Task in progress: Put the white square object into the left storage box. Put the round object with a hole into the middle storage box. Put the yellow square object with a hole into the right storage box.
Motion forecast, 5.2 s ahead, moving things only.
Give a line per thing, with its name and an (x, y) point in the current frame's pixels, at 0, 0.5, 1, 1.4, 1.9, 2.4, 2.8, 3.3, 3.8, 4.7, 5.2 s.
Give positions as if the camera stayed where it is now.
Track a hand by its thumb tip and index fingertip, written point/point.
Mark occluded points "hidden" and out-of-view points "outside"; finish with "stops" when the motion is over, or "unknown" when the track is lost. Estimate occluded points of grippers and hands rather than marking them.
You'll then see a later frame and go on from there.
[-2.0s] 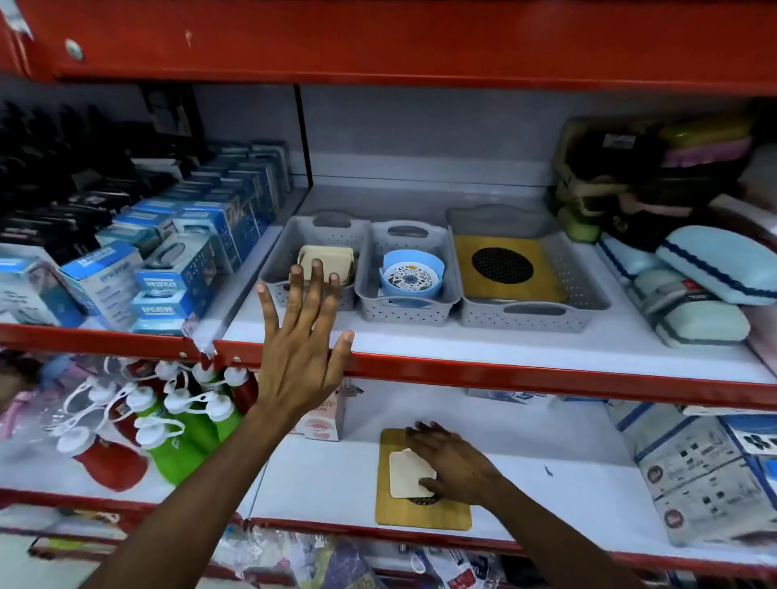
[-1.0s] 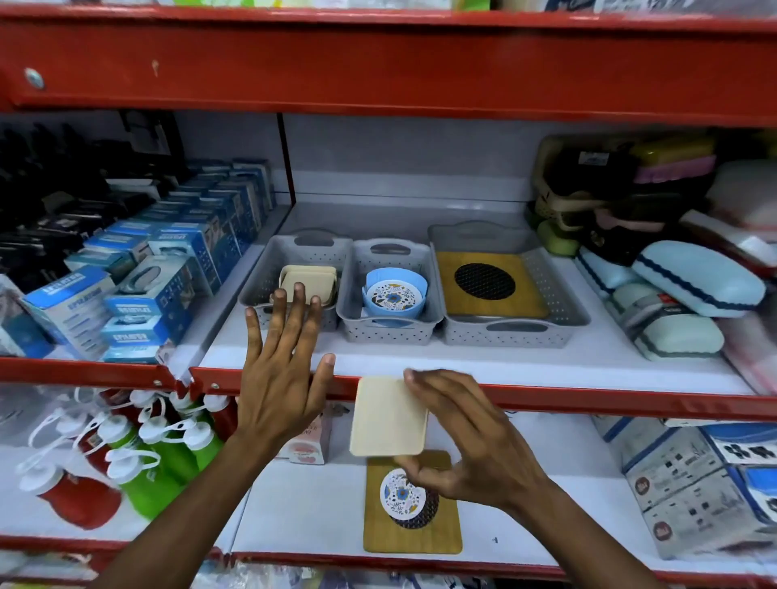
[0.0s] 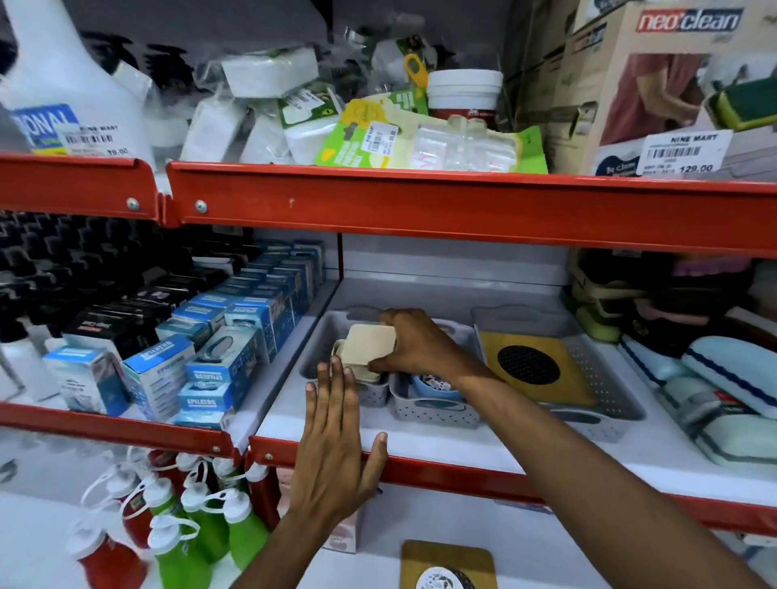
cream square coaster: (368, 344) (358, 358) stops
round patterned white coaster: (439, 582) (439, 582) (439, 582) outside outside (450, 541) (452, 443) (460, 395) (439, 372) stops
yellow square trivet with black mesh center: (449, 573) (449, 573) (449, 573) (449, 573) (449, 573) (449, 573) (449, 573) (449, 573) (449, 573) outside outside
left hand: (382, 431)/(346, 367) (379, 430)/(346, 368) (381, 429)/(349, 367) (380, 429)/(348, 368) (379, 427)/(350, 369) (380, 428)/(355, 372) (380, 430)/(357, 374) (381, 432)/(359, 374) (381, 430)/(360, 373) outside/(404, 552) outside/(406, 579)
right hand: (370, 371)/(382, 338) (374, 365)/(379, 321) (449, 492)/(445, 429) outside/(442, 539) outside/(439, 553) (448, 588)/(458, 495) (434, 488)/(468, 404) (440, 433)/(471, 364) (429, 381)/(452, 366) outside/(490, 564) outside

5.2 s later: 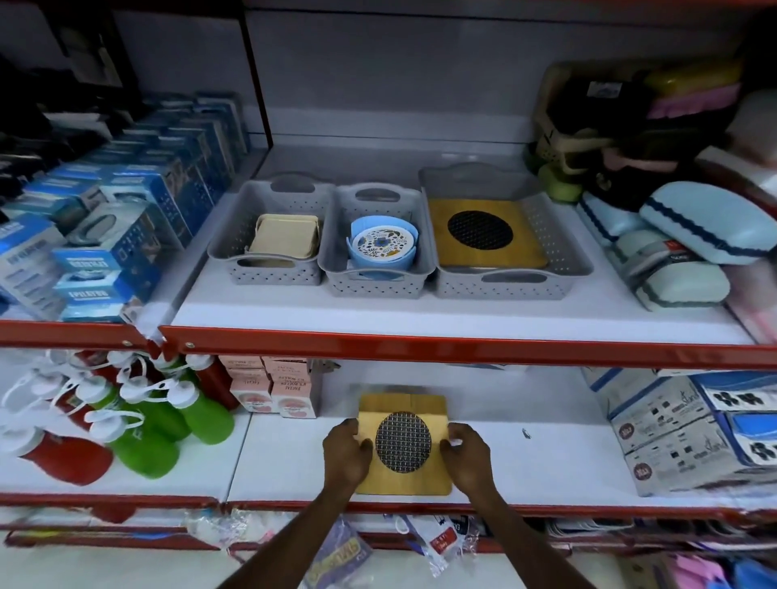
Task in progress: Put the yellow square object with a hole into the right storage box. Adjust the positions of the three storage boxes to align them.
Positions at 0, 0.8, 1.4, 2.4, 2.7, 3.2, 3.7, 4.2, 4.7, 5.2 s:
cream square coaster: (283, 236) (283, 236) (283, 236) (283, 236) (283, 236) (283, 236) (283, 236) (283, 236) (277, 228) (246, 252)
round patterned white coaster: (382, 242) (382, 242) (382, 242) (382, 242) (382, 242) (382, 242) (389, 243) (380, 240) (376, 248) (371, 257)
yellow square trivet with black mesh center: (403, 442) (400, 283) (424, 236) (492, 212) (491, 224) (485, 225) stops
small gray basket with blue coaster holder: (379, 240) (379, 240) (379, 240) (379, 240) (379, 240) (379, 240) (379, 240) (379, 240) (379, 240) (365, 219)
left hand: (363, 446)/(362, 434) (307, 269)/(305, 243) (356, 222)/(364, 196) (485, 227)/(487, 243) (481, 244)/(479, 244) (480, 259)/(479, 245) (367, 220)/(380, 237) (356, 236)/(357, 251) (257, 228)/(273, 242) (253, 236)/(279, 242)
right hand: (448, 446)/(446, 435) (491, 289)/(502, 257) (519, 329)/(479, 241) (525, 259)/(515, 247) (529, 247)/(516, 237) (526, 255)/(521, 251) (435, 237)/(410, 238) (407, 249)/(409, 265) (304, 235)/(309, 248) (312, 240)/(318, 240)

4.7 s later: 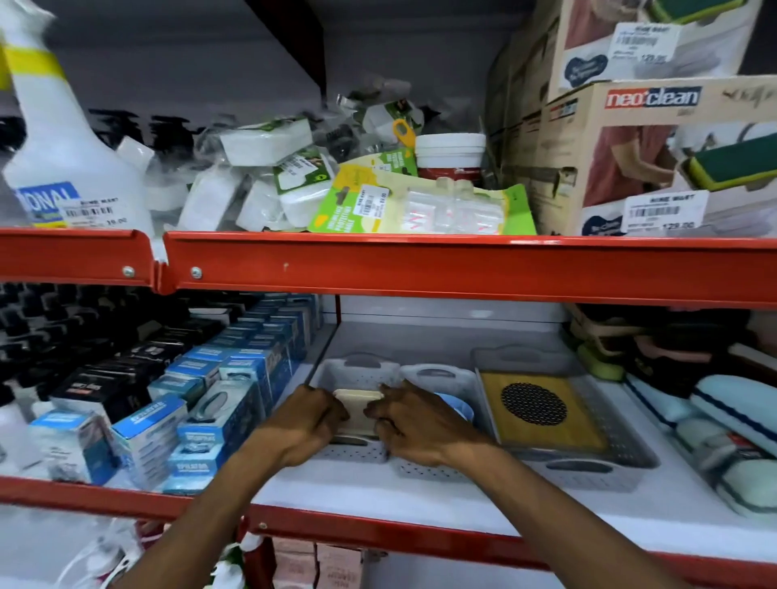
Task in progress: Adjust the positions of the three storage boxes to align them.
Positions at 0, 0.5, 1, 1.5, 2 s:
cream square coaster: (356, 410) (342, 443) stops
round patterned white coaster: (443, 434) (440, 445) (438, 457) stops
small gray basket with square coasters: (352, 403) (347, 405) (334, 428) (331, 450) (335, 449)
small gray basket with blue coaster holder: (439, 407) (432, 405) (436, 436) (440, 458) (444, 462)
left hand: (338, 409)/(347, 419) (341, 422)/(356, 423) (343, 469)/(366, 461) (338, 506)/(356, 508) (359, 504)/(369, 494)
right hand: (379, 418)/(379, 427) (390, 427)/(392, 425) (432, 481)/(408, 467) (422, 520)/(403, 492) (541, 479)/(521, 463)

